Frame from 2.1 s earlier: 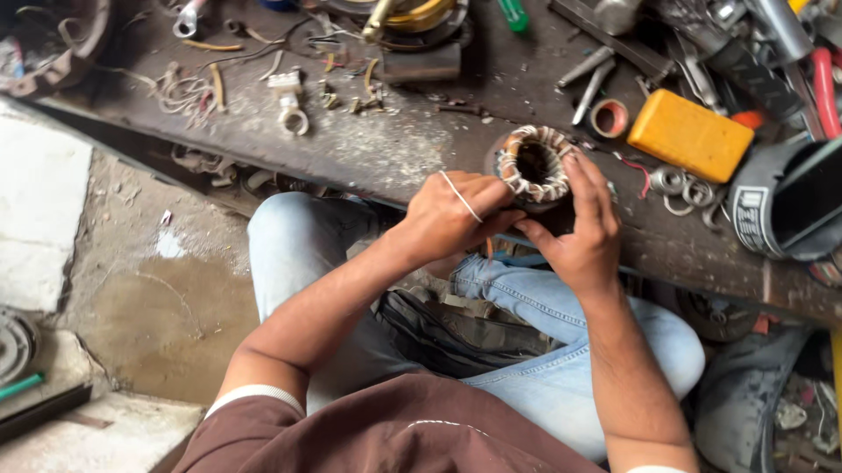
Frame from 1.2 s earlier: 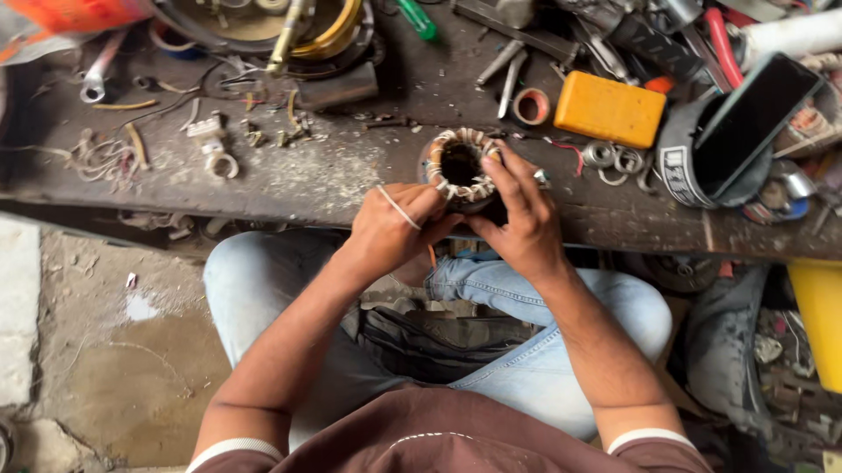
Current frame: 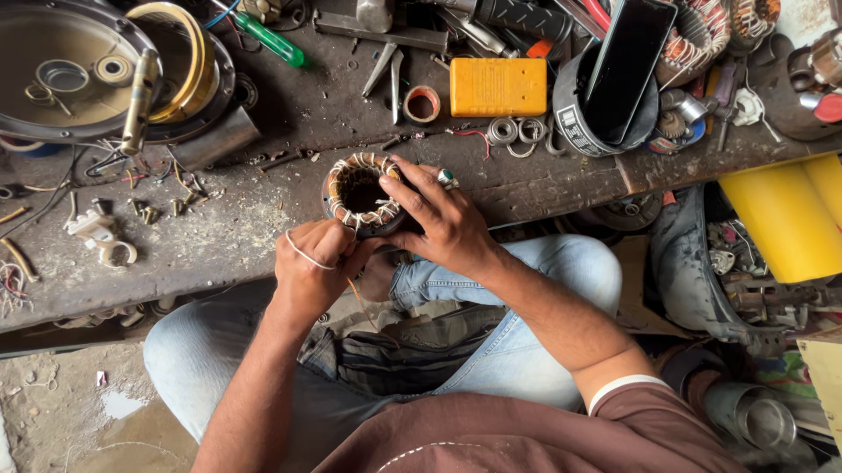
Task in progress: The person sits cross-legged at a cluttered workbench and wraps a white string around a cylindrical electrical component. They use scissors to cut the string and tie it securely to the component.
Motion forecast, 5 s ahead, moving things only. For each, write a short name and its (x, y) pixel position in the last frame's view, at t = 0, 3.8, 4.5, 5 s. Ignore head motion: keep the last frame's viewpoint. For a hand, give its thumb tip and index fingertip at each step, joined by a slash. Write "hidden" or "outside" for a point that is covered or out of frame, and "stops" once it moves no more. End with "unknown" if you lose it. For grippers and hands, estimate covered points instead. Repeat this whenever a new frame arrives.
cylindrical motor stator with laced copper windings: (363, 194) (392, 191) (366, 204) (356, 220)
white string: (308, 255) (336, 272) (328, 254) (323, 275)
left hand: (382, 240)/(344, 248) (412, 252)/(374, 257) (387, 231)/(357, 240) (377, 250)/(352, 225)

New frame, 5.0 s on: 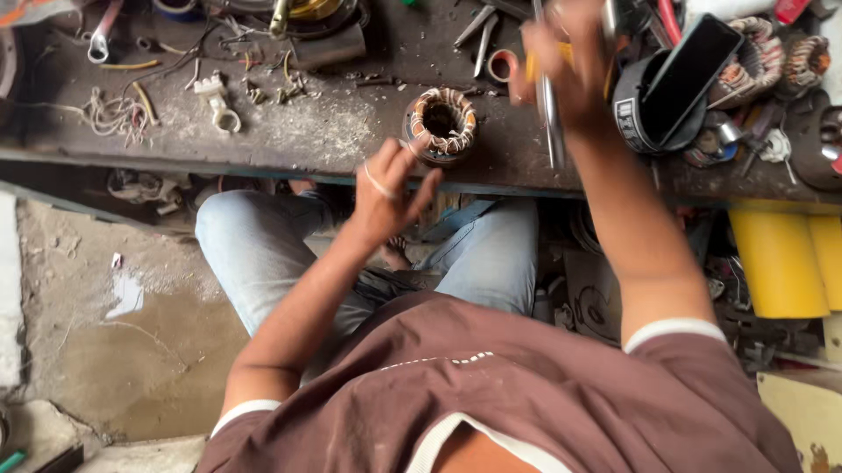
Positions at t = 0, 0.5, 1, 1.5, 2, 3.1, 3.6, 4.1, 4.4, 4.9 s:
large metal scissors: (547, 92) (467, 233) (476, 215) (476, 202) (525, 140) (536, 124) stops
white string: (380, 183) (433, 190) (428, 185) (425, 181) (391, 180) (416, 201) (409, 225) (402, 208) (402, 208) (388, 202)
thin orange wire needle: hidden hidden (397, 219) (422, 221) (354, 282) (458, 253) (483, 184) (450, 189) (447, 195) (432, 193)
left hand: (437, 175)/(425, 140) (439, 209)/(454, 222) (481, 208)/(480, 210) (489, 198)/(478, 203) (384, 205)/(379, 194) (455, 273)/(450, 225) (358, 376)/(389, 329) (355, 219)/(355, 228) (349, 189)/(352, 204) (359, 187)/(361, 198)
right hand: (519, 89)/(534, 53) (437, 273)/(440, 261) (492, 235)/(501, 220) (481, 282)/(471, 257) (513, 210)/(522, 199) (514, 235)/(492, 241) (485, 170)/(479, 201) (449, 167)/(443, 198) (448, 161)/(441, 193) (444, 153)/(431, 179)

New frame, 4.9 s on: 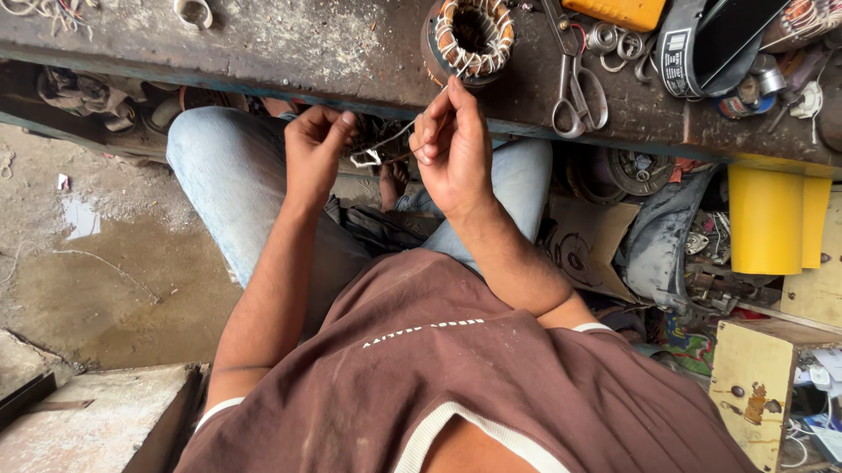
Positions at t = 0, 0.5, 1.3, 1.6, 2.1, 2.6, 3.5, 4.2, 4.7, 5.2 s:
white string: (392, 138) (403, 140) (399, 146) (425, 153) (413, 148) (417, 147) (388, 146) (375, 140) (366, 141) (400, 146)
thin orange wire needle: (441, 131) (439, 133) (456, 135) (455, 135) (447, 153) (467, 140) (437, 158) (420, 154) (416, 157) (458, 117)
left hand: (350, 114)/(350, 127) (368, 126)/(359, 136) (466, 53)/(475, 35) (459, 57)/(451, 41) (460, 73)/(447, 43) (458, 76)/(450, 44) (436, 50)/(431, 33) (441, 63)/(427, 48) (445, 82)/(415, 82) (447, 82)/(408, 79)
right hand: (460, 83)/(442, 114) (460, 79)/(446, 116) (460, 79)/(452, 111) (459, 77)/(452, 109) (464, 94)/(440, 108) (470, 105)/(474, 90) (452, 100)/(451, 93) (441, 97)/(441, 92) (430, 102)/(439, 90) (440, 103)/(446, 89)

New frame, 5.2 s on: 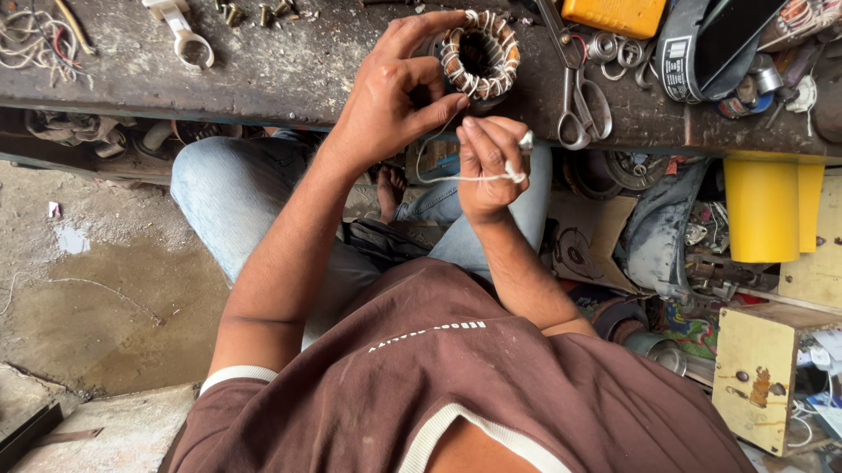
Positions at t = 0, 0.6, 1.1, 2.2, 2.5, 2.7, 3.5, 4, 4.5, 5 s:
cylindrical motor stator with laced copper windings: (476, 58) (479, 56) (484, 55) (482, 50) (484, 55) (486, 54) (487, 59) (487, 103) stops
white string: (422, 176) (424, 177) (438, 177) (434, 173) (439, 179) (452, 177) (475, 207) (451, 208) (466, 216) (462, 214)
thin orange wire needle: (476, 142) (472, 142) (484, 146) (473, 142) (499, 171) (509, 181) hidden hidden (483, 279) (485, 255)
left hand: (464, 108)/(425, 107) (460, 106)/(428, 102) (462, 110)/(432, 102) (460, 109)/(471, 71) (464, 108)/(473, 72) (472, 97)/(469, 67) (491, 104)/(484, 75) (424, 246)/(420, 240) (467, 299)/(472, 286) (456, 252)/(456, 244)
right hand: (456, 127)/(464, 116) (468, 117)/(475, 123) (478, 101)/(485, 115) (472, 102)/(477, 104) (481, 102)/(487, 99) (481, 101)/(487, 92) (490, 189)/(497, 185) (472, 230)/(473, 224) (473, 276)/(477, 274) (487, 255)/(493, 255)

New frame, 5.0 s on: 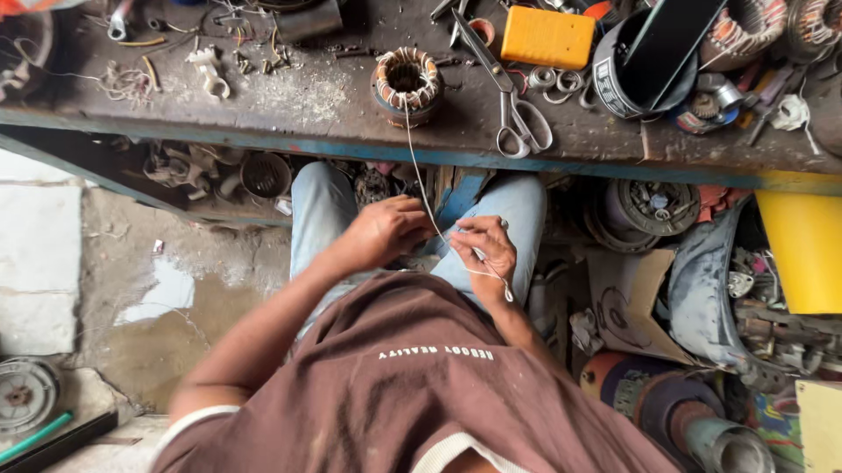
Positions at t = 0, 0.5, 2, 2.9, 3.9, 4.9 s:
cylindrical motor stator with laced copper windings: (407, 84) (416, 57) (418, 65) (421, 59) (413, 44) (419, 59)
white string: (425, 197) (407, 171) (413, 154) (415, 144) (393, 159) (413, 147)
thin orange wire needle: (451, 240) (442, 117) hidden (434, 154) hidden hidden
left hand: (421, 235)/(422, 229) (414, 116)/(410, 58) (416, 74)/(409, 76) (415, 71)/(423, 41) (416, 90)/(405, 73) (409, 81)/(417, 81)
right hand: (455, 242)/(457, 238) (443, 126)/(446, 115) (426, 107)/(422, 95) stops

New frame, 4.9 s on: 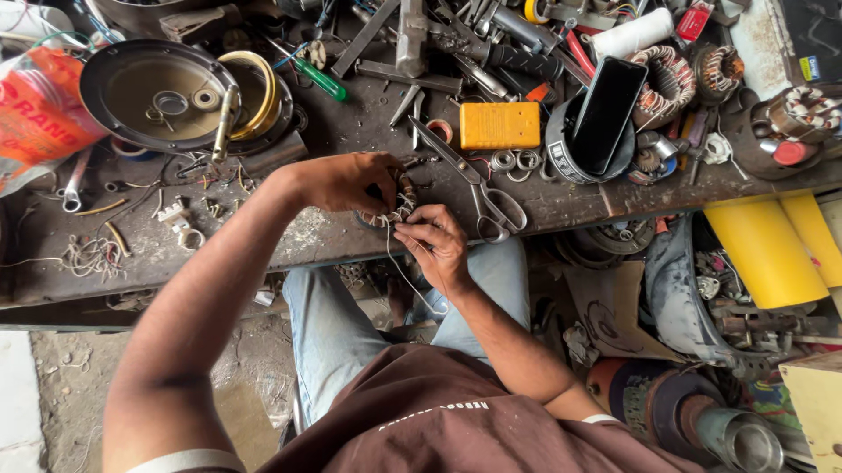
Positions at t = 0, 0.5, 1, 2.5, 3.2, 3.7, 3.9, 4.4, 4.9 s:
white string: (400, 272) (396, 273) (383, 283) (403, 304) (391, 293) (411, 289) (413, 291) (414, 278) (415, 284)
thin orange wire needle: hidden hidden (427, 282) hidden (444, 287) (437, 242) (436, 238) (432, 224) (427, 226)
left hand: (382, 218)/(389, 214) (383, 214)/(388, 208) (386, 212)/(386, 206) (391, 217)/(394, 208) (391, 231)/(381, 225) (265, 182)/(254, 118) (126, 207)/(166, 102) (292, 187)/(264, 167) (279, 209)/(245, 158)
right hand: (398, 237)/(398, 229) (397, 236)/(398, 226) (397, 239)/(400, 228) (403, 249)/(406, 242) (401, 236)/(409, 237) (408, 234)/(412, 236) (416, 229)/(415, 234) stops

